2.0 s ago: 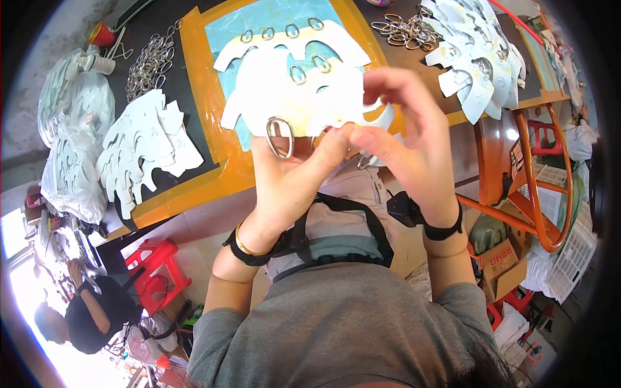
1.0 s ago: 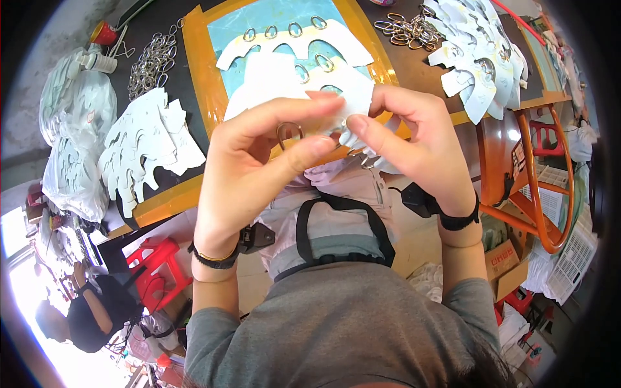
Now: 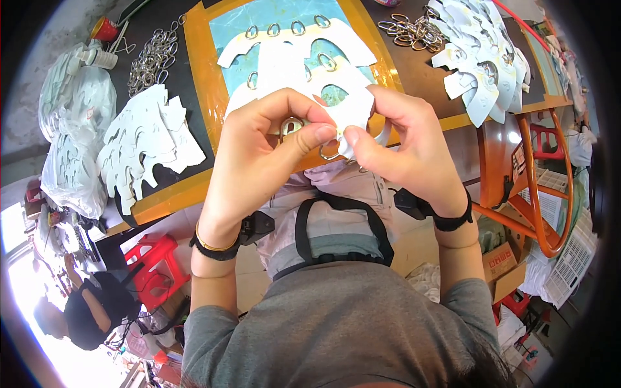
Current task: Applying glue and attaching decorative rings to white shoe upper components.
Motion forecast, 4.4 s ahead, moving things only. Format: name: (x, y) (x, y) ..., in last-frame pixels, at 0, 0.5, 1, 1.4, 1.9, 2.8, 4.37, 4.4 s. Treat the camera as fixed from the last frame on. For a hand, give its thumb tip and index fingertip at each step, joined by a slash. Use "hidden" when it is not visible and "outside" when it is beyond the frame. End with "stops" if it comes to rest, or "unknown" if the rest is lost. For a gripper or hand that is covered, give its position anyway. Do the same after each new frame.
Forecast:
white shoe upper with metal rings: (349, 114) (345, 123) (347, 115) (341, 119) (342, 110) (339, 116) (369, 98) (369, 100)
left hand: (331, 128)/(326, 121) (335, 137)/(321, 141) (337, 130)/(323, 134) (330, 116)/(301, 91) (338, 131)/(326, 114) (327, 123)/(313, 88) (360, 111)/(358, 103) (361, 112)/(359, 103)
right hand: (351, 135)/(361, 133) (354, 141)/(365, 146) (350, 129)/(340, 123) (354, 129)/(338, 124) (360, 128)/(350, 114) (344, 140)/(341, 123) (385, 104)/(381, 97) (385, 105)/(381, 97)

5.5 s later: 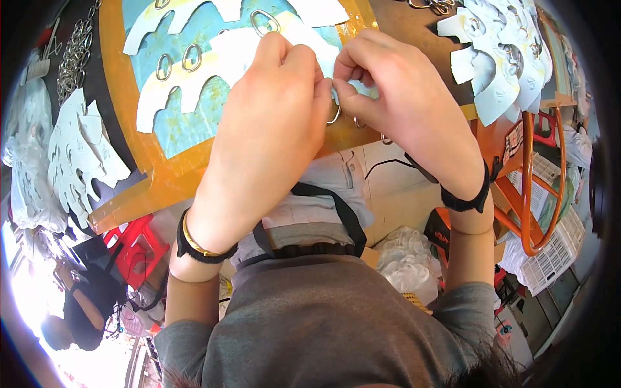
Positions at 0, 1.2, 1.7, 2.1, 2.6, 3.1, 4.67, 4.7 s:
white shoe upper with metal rings: (327, 68) (333, 64) (329, 70) (318, 70) (313, 78) (313, 72) (347, 83) (347, 83)
left hand: (317, 82)/(307, 81) (317, 82)/(303, 77) (312, 78)/(301, 73) (288, 104)/(290, 85) (300, 133)/(312, 110) (303, 144)/(308, 119) (313, 84)/(319, 71) (316, 82)/(323, 66)
right hand: (349, 82)/(357, 72) (350, 111)/(339, 79) (345, 134)/(336, 95) (347, 135)/(338, 94) (353, 135)/(341, 90) (344, 127)/(333, 95) (459, 109)/(461, 89) (457, 113)/(460, 93)

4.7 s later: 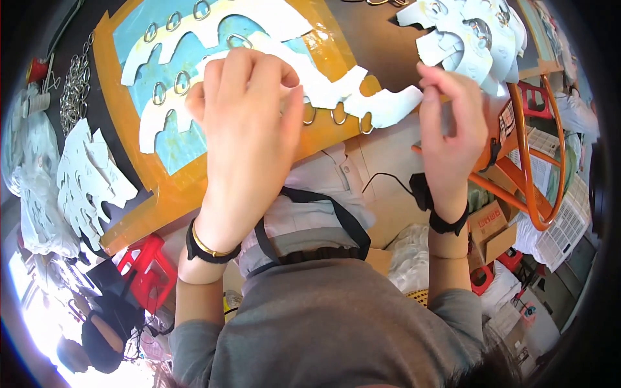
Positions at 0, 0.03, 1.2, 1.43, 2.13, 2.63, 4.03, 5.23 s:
white shoe upper with metal rings: (316, 87) (316, 87) (343, 86) (345, 82) (349, 94) (333, 92) (316, 89) (319, 86)
left hand: (287, 93)/(290, 81) (289, 91)/(292, 76) (328, 95)/(320, 90) (334, 100)/(324, 93) (334, 89)/(328, 81) (324, 83)/(321, 70) (315, 145)/(330, 109) (300, 126)/(325, 95)
right hand: (428, 91)/(423, 70) (428, 95)/(424, 75) (356, 103)/(366, 100) (361, 102)/(376, 98) (375, 97)/(384, 88) (351, 137)/(348, 116) (359, 141)/(362, 131) (363, 125)/(347, 98)

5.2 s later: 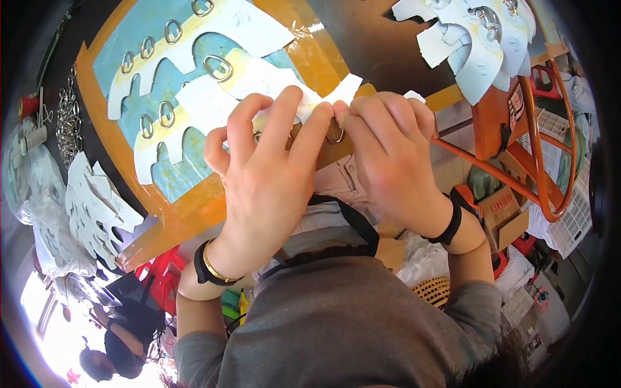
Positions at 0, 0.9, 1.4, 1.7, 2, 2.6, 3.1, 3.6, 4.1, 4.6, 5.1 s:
white shoe upper with metal rings: (309, 101) (320, 152) (309, 178) (306, 182) (303, 178) (304, 178) (308, 176) (304, 176) (304, 179) (298, 188) (301, 186)
left hand: (294, 142)/(317, 108) (306, 199)/(317, 185) (301, 207)/(296, 191) (294, 205)/(282, 196) (280, 213)/(281, 208) (284, 210)/(279, 208) (284, 199)/(278, 195) (285, 211)/(285, 208) (285, 206)/(282, 193) (299, 209)/(294, 187) (301, 208)/(305, 184)
right hand: (361, 135)/(341, 109) (359, 226)/(356, 218) (320, 201)/(317, 194) (315, 207)/(315, 202) (311, 204)/(314, 198) (308, 209)/(311, 199) (312, 199)/(315, 191) (310, 200)/(311, 192) (317, 199)/(319, 193) (304, 206)/(306, 202) (305, 211)/(306, 203)

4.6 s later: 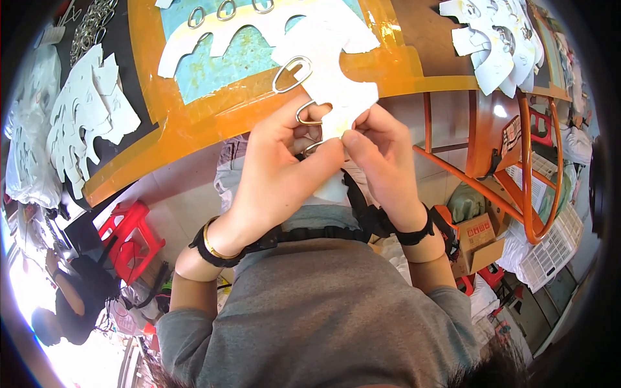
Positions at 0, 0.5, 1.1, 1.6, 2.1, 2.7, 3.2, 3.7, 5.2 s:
left hand: (336, 137)/(337, 112) (337, 137)/(343, 118) (335, 125)/(341, 99) (322, 112)/(320, 111) (321, 138)/(298, 99) (308, 150)/(317, 138) (308, 143)/(321, 129) (298, 163)/(307, 148) (343, 136)/(334, 100)
right hand: (342, 135)/(342, 134) (340, 142)/(343, 134) (349, 117)/(339, 122) (353, 123)/(345, 135) (343, 130)/(340, 131) (344, 129)/(357, 153) (346, 126)/(357, 147) (342, 127)/(358, 145) (365, 131)/(355, 109)

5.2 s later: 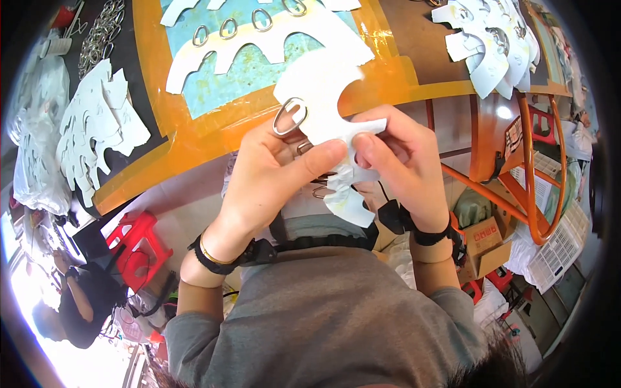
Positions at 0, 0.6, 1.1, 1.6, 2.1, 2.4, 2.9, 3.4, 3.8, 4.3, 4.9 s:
left hand: (341, 148)/(332, 113) (331, 148)/(326, 115) (334, 136)/(334, 112) (332, 125)/(341, 107) (340, 153)/(343, 141) (322, 124)/(331, 108) (325, 141)/(330, 109) (334, 156)/(335, 119) (336, 142)/(332, 107) (327, 157)/(326, 112) (313, 118)/(319, 80)
right hand: (362, 142)/(352, 122) (345, 158)/(337, 118) (344, 158)/(334, 117) (360, 159)/(350, 137) (352, 155)/(362, 155) (362, 147)/(347, 142) (350, 156)/(356, 139) (346, 163)/(362, 153) (349, 140)/(369, 146) (355, 101)/(355, 97) (351, 102)/(363, 96)

